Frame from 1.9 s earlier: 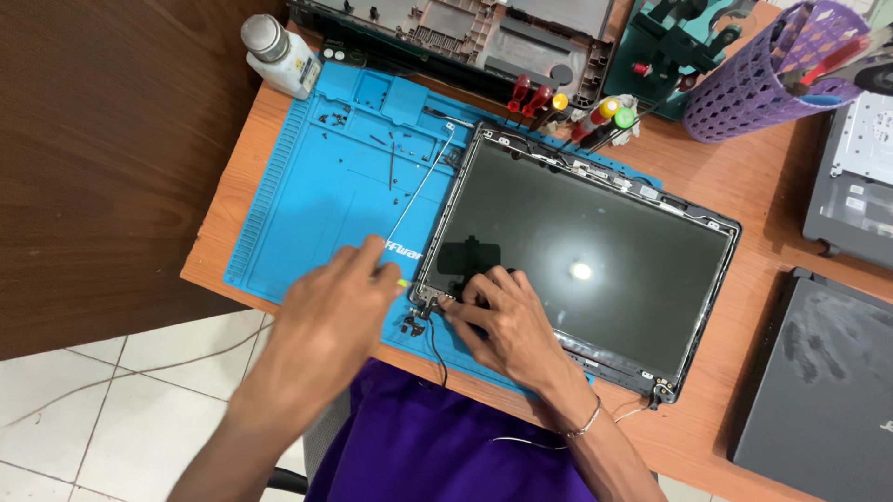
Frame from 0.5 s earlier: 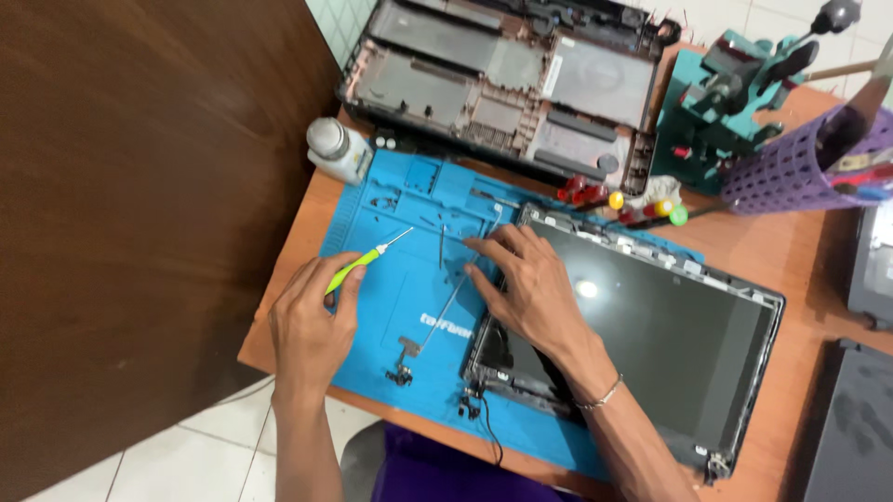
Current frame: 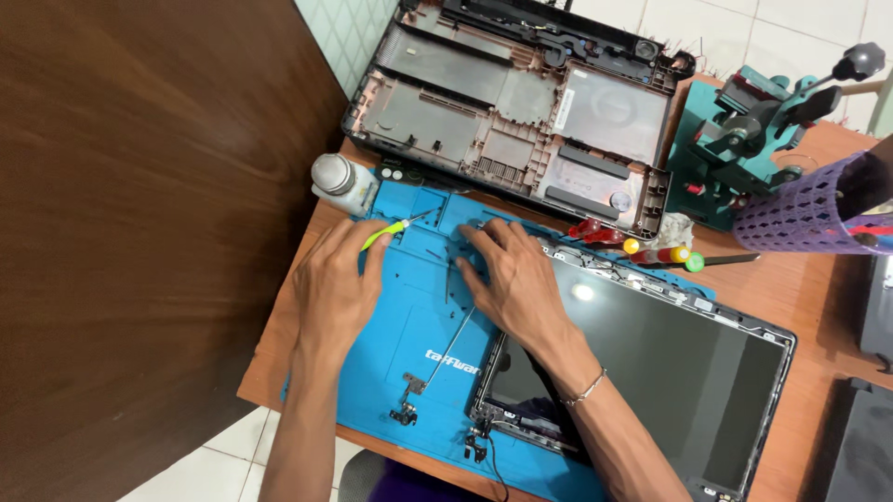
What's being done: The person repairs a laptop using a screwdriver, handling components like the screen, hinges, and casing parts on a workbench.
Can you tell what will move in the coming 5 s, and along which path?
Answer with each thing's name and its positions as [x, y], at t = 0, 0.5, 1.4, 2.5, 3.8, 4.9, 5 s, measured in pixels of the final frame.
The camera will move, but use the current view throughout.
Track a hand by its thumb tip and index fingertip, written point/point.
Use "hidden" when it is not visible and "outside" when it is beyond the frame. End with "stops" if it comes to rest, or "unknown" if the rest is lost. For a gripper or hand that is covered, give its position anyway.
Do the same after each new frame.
green-handled screwdriver: [392, 229] [391, 233] [423, 348] [489, 402] [476, 426] hidden hidden
left hand: [386, 236]/[381, 227] [383, 240]/[381, 231] [409, 356]/[405, 343] [478, 412]/[475, 390] [468, 433]/[453, 440] [458, 428]/[458, 430] [452, 430]/[454, 432]
right hand: [463, 265]/[466, 230] [461, 265]/[462, 231] [477, 329]/[476, 316] [535, 390]/[537, 375] [508, 430]/[503, 423] [513, 431]/[496, 416] [513, 429]/[494, 414]

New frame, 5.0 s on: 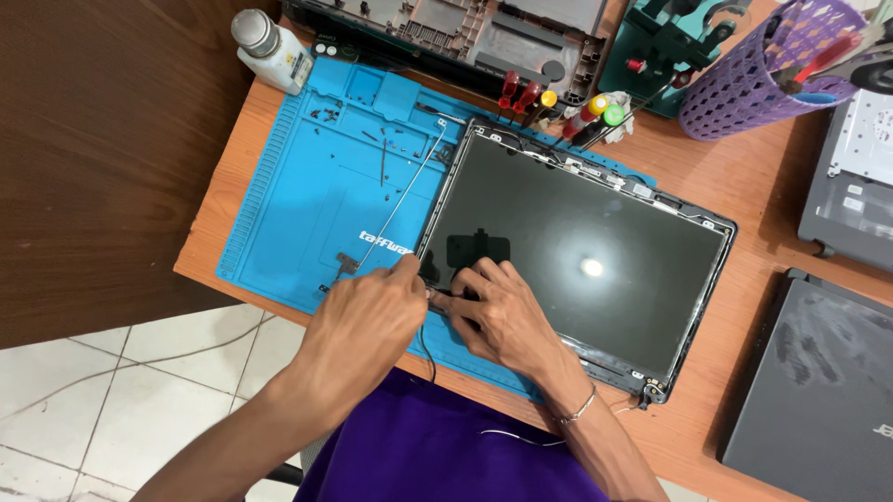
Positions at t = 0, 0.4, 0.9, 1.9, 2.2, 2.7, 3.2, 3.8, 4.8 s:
left hand: [386, 305]/[387, 306] [389, 316]/[403, 303] [390, 303]/[393, 301] [411, 307]/[413, 309] [408, 307]/[407, 309] [411, 310]/[409, 310] [399, 304]/[397, 303] [405, 307]/[407, 302] [357, 283]/[348, 274]
right hand: [454, 316]/[435, 299] [457, 320]/[448, 307] [457, 320]/[447, 307] [461, 324]/[465, 318] [459, 323]/[456, 312] [458, 321]/[459, 314] [459, 323]/[449, 308] [459, 321]/[455, 309] [454, 328]/[426, 301]

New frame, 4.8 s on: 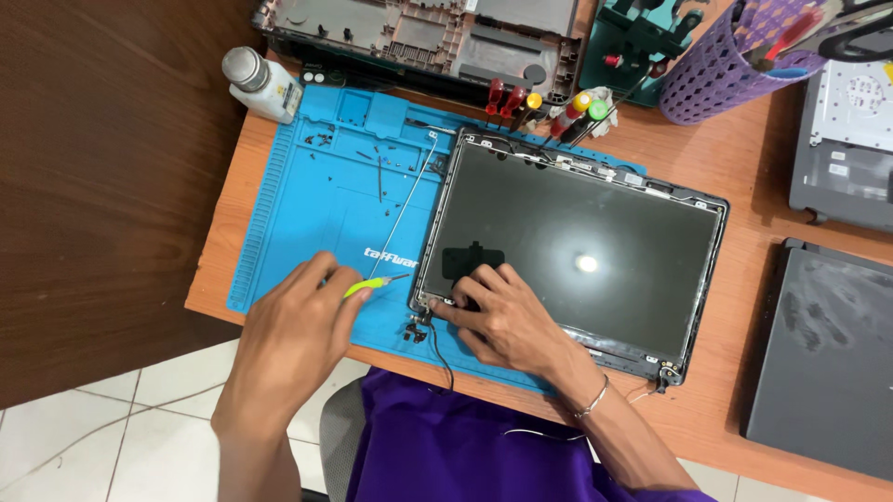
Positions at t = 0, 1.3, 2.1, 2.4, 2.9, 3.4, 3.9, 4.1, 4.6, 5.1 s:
green-handled screwdriver: [371, 284] [315, 239] [316, 139] [310, 140] [322, 177] [345, 219] [384, 297] [395, 310] [397, 308] [405, 306]
left hand: [365, 295]/[356, 287] [309, 247]/[305, 242] [306, 144]/[303, 142] [299, 148]/[299, 150] [304, 180]/[301, 185] [325, 225]/[323, 226] [379, 307]/[365, 308] [388, 319]/[371, 325] [391, 315]/[372, 326] [395, 324]/[387, 310]
right hand: [463, 332]/[434, 308] [427, 250]/[443, 245] [396, 164]/[389, 128] [387, 154]/[386, 124] [386, 170]/[381, 156] [408, 213]/[410, 202] [432, 293]/[424, 258] [450, 304]/[438, 289] [451, 314]/[440, 306] [450, 313]/[440, 303]

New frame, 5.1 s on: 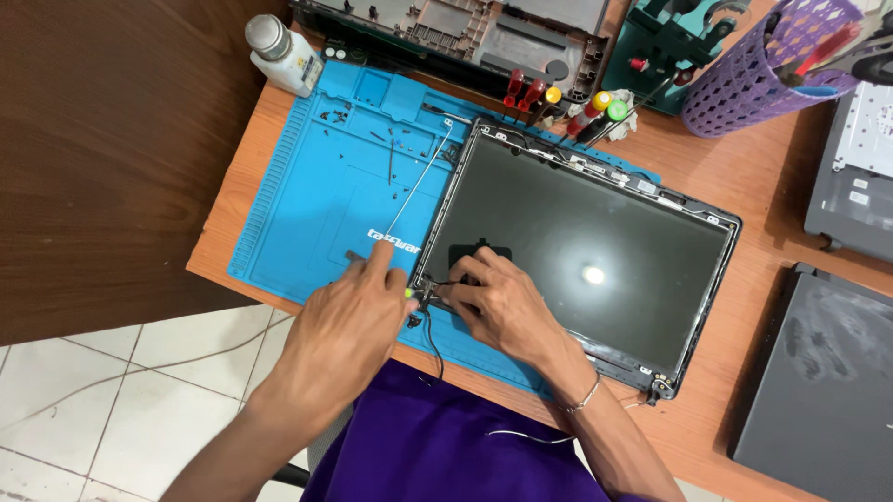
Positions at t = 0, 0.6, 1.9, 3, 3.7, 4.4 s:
green-handled screwdriver: [407, 293] [403, 290] [468, 290] [633, 324] [587, 301] [344, 254]
left hand: [396, 310]/[389, 296] [373, 300]/[374, 298] [455, 295]/[440, 287] [622, 330]/[603, 319] [578, 306]/[571, 295] [359, 267]/[347, 266]
right hand: [452, 305]/[442, 294] [447, 305]/[441, 291] [499, 302]/[507, 292] [664, 353]/[682, 322] [675, 350]/[706, 317] [478, 270]/[486, 237]

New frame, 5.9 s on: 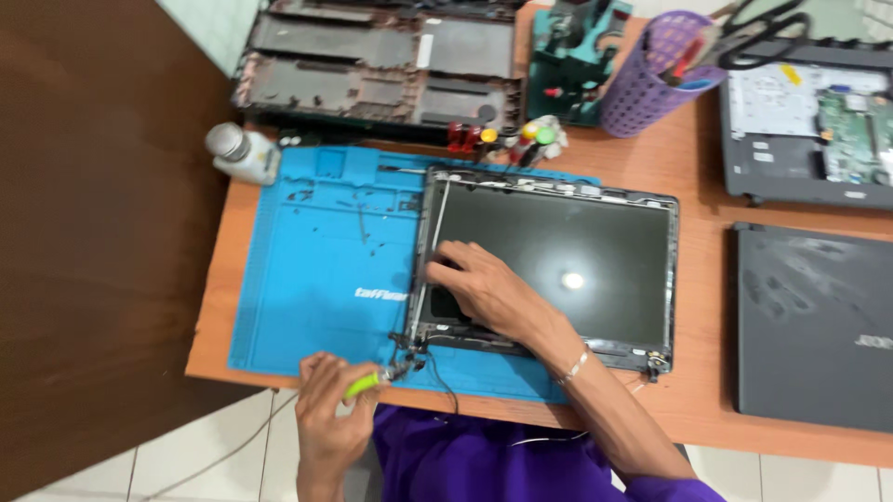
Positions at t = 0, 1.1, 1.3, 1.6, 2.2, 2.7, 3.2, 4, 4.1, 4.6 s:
green-handled screwdriver: [364, 383] [630, 398] [633, 397] [626, 282] [641, 177] [648, 170] [649, 170] [646, 172] stops
metal hinge with long bracket: [426, 279] [654, 306] [657, 305] [652, 306] [660, 295] stops
left hand: [385, 379]/[375, 372] [613, 385]/[631, 370] [622, 394]/[639, 373] [639, 292]/[641, 281] [646, 190]/[640, 181] [647, 192]/[639, 183] [650, 195]/[635, 186] stops
right hand: [453, 287]/[432, 276] [636, 328]/[638, 290] [634, 328]/[637, 291] [641, 331]/[640, 291] [653, 333]/[651, 289] [656, 330]/[653, 291] [661, 330]/[657, 293] [658, 341]/[666, 301] stops

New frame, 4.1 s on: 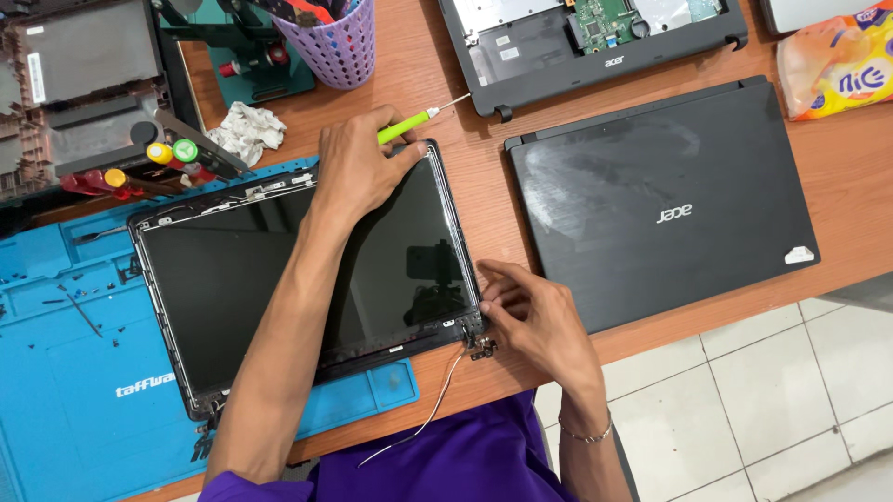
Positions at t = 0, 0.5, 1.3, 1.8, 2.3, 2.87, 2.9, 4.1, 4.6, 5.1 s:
green-handled screwdriver: [410, 124] [406, 120] [406, 119] [407, 121] [407, 118] [391, 143] [390, 148] [438, 320] [443, 320] hidden
left hand: [426, 148]/[409, 140] [423, 144]/[404, 136] [421, 146]/[404, 139] [422, 148]/[403, 138] [420, 147]/[401, 138] [407, 146]/[391, 154] [403, 145]/[391, 157] [406, 332]/[408, 331] [410, 331]/[410, 331] [433, 351]/[435, 335]
right hand: [482, 306]/[480, 262] [478, 312]/[472, 261] [465, 314]/[471, 261] [463, 319]/[474, 264] [462, 321]/[473, 263] [466, 304]/[472, 261] [466, 304]/[472, 261] [476, 316]/[476, 272] stops

